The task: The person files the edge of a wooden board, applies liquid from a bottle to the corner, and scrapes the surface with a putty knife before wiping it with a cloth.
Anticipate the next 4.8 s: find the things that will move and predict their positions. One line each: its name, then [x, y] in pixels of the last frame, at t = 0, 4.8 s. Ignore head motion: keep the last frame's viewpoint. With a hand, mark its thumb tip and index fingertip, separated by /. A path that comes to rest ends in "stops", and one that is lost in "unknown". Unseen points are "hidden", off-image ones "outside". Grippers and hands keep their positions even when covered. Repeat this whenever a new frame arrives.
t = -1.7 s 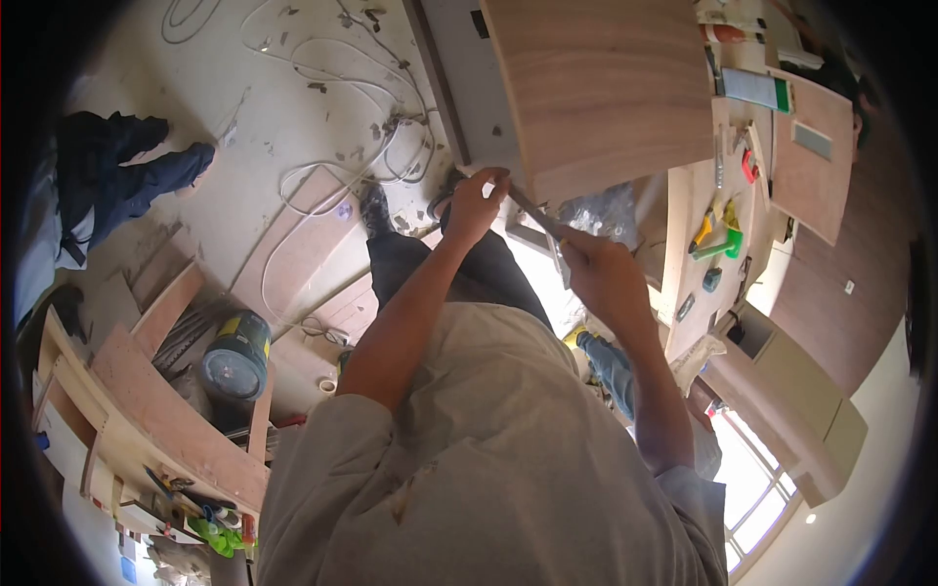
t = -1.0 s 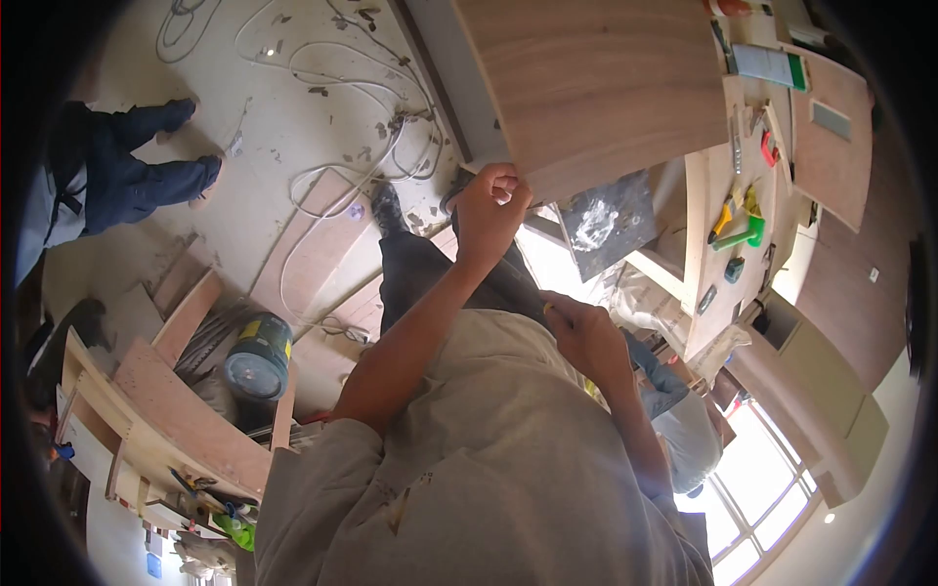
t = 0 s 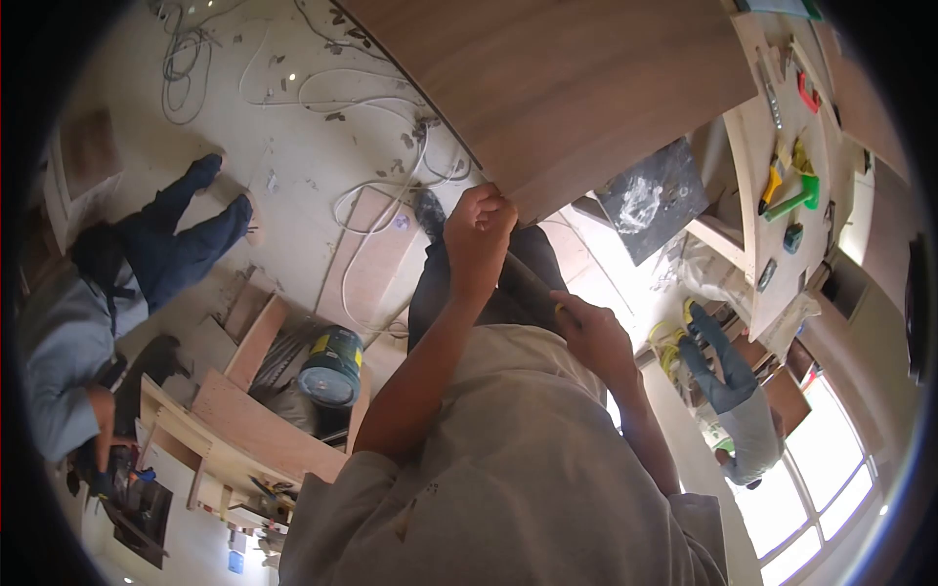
left hand: [511, 206]/[502, 189] [539, 232]/[507, 212]
right hand: [564, 315]/[558, 298] [612, 335]/[617, 329]

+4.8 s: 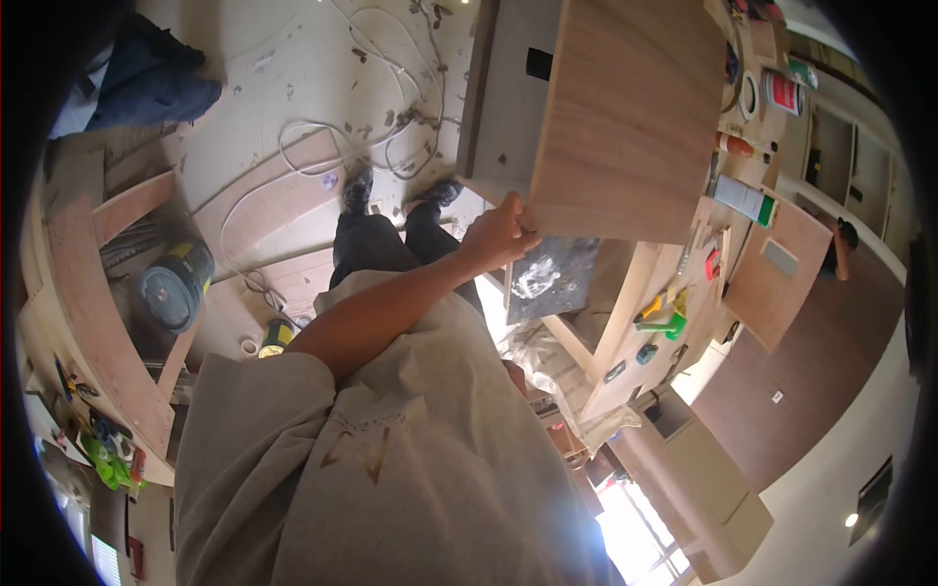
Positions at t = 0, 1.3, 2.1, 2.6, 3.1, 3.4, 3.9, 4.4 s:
metal file with yellow-black handle: hidden hidden hidden hidden [461, 337] [466, 338] [468, 335] [483, 321]
left hand: [536, 240]/[518, 215] [525, 216]/[513, 215] [529, 215]/[519, 216] [538, 222]/[526, 208] [556, 245]/[534, 212] [558, 245]/[535, 213] [549, 226]/[529, 207] [542, 214]/[527, 207]
right hand: [494, 361]/[495, 359] [472, 361]/[472, 357] [460, 361]/[456, 361] [475, 349]/[470, 350] [472, 348]/[468, 348] [473, 346]/[469, 347] [476, 344]/[472, 344] [485, 342]/[481, 344]

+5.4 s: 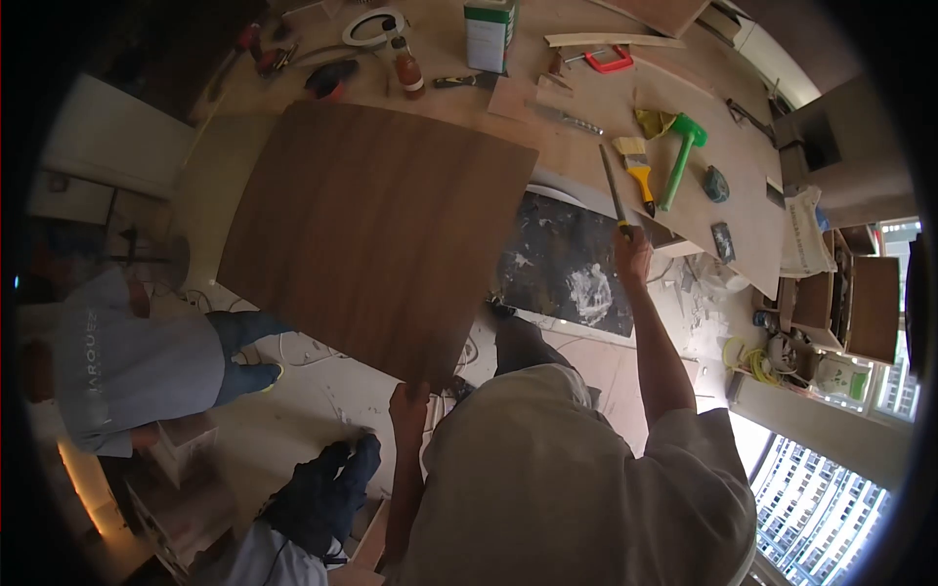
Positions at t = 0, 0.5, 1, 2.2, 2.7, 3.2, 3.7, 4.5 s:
metal file with yellow-black handle: [616, 196] [614, 117] [597, 239] stops
bottle of amber liquid: [407, 67] [407, 67] [407, 67] [398, 92] [413, 314] [430, 370] [420, 388] [425, 381]
left hand: [425, 384]/[418, 389] [424, 390]/[421, 398] [425, 387]/[421, 398] [433, 394]/[416, 392] [440, 401]/[420, 394] [441, 411]/[416, 401] stops
right hand: [616, 230]/[626, 230] [619, 151]/[629, 148] [535, 111]/[534, 103] [381, 84]/[382, 77] [445, 312]/[422, 292] [441, 380]/[426, 353] [425, 401]/[411, 374] [428, 395]/[415, 369]

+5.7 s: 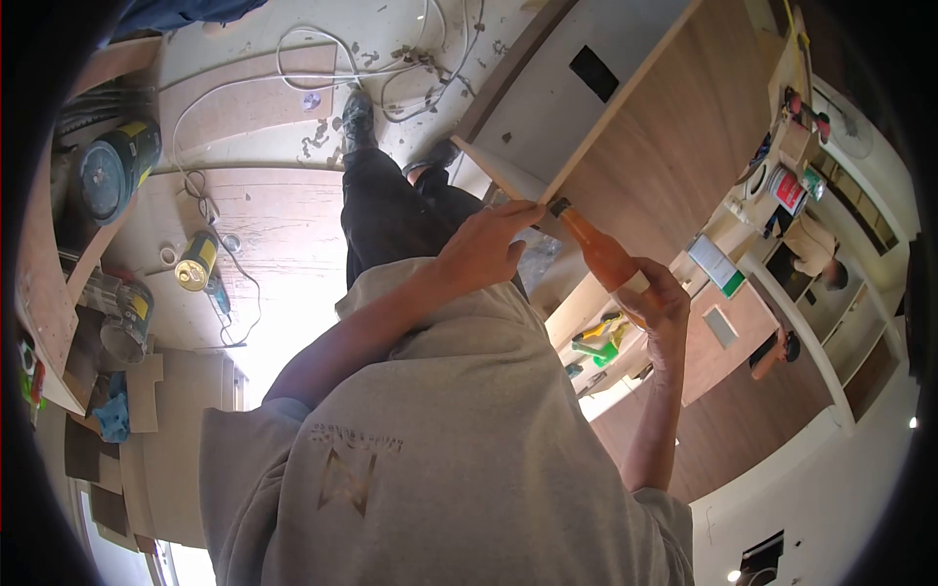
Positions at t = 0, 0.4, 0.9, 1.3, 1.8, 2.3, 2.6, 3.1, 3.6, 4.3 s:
bottle of amber liquid: [601, 253] [600, 257] [611, 264] [620, 279] [663, 333] [677, 355] [665, 335] [657, 317] stops
left hand: [521, 245]/[541, 209] [519, 243]/[542, 210] [516, 241]/[540, 210] [519, 244]/[541, 206] [444, 195]/[455, 160] [245, 189]/[237, 166] [363, 177]/[353, 141] [383, 217]/[359, 174] [470, 203]/[449, 156] [409, 263]/[388, 231]
right hand: [623, 293]/[632, 262] [624, 293]/[629, 263] [634, 304]/[637, 271] [642, 319]/[633, 279] [644, 377]/[661, 316] [673, 374]/[677, 350] [666, 332]/[667, 338] [658, 310]/[658, 323] [650, 312]/[645, 327] [688, 220]/[692, 219]

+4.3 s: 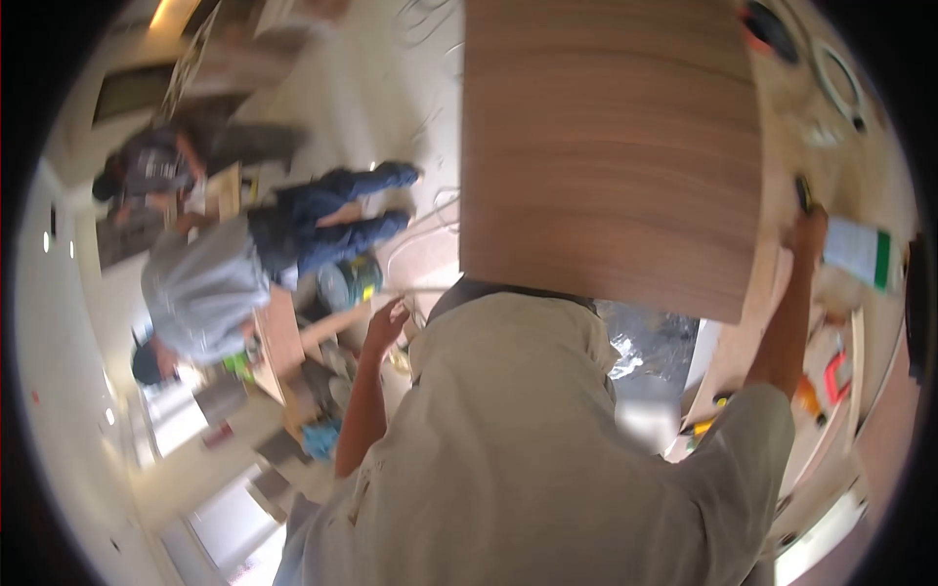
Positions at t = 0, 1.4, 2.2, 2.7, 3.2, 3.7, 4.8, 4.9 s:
putty knife with black-yellow handle: [806, 205] [478, 218] [482, 219] [486, 220] [483, 220] [485, 223] [487, 219] [486, 214]
left hand: [408, 313]/[402, 296] [452, 280]/[443, 249] stops
right hand: [802, 207]/[810, 203] [461, 212]/[467, 200] [464, 213]/[472, 204] [467, 213]/[478, 204] [466, 211]/[477, 206] [466, 215]/[478, 209] [469, 211]/[482, 203] [469, 208]/[482, 200]

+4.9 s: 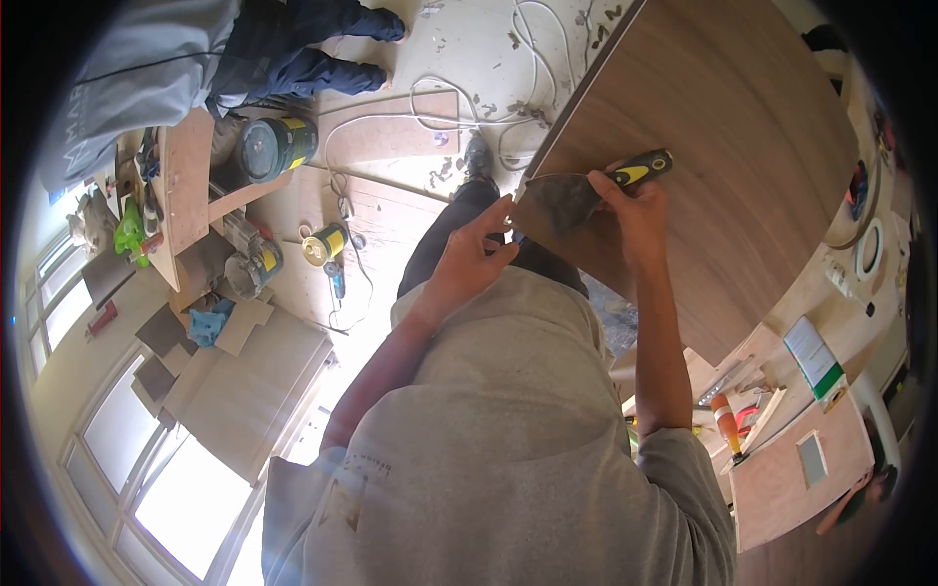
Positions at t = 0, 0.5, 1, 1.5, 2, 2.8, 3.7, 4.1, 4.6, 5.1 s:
putty knife with black-yellow handle: [595, 186] [596, 200] [597, 198] [595, 202] [592, 202] [592, 200] [602, 195] [629, 206] [637, 212] [642, 217]
left hand: [515, 247]/[509, 198] [516, 244]/[506, 193] [517, 247]/[508, 193] [515, 248]/[513, 206] [516, 250]/[515, 206] [517, 248]/[514, 202] [519, 250]/[515, 203] [523, 238]/[504, 172] [503, 224]/[493, 170] [481, 189]/[500, 152]
right hand: [593, 176]/[605, 172] [590, 187]/[602, 182] [595, 184]/[607, 182] [591, 189]/[604, 186] [588, 189]/[601, 186] [588, 188]/[600, 185] [604, 182]/[616, 180] [639, 194]/[647, 191] [655, 201]/[658, 195] [664, 207]/[661, 199]

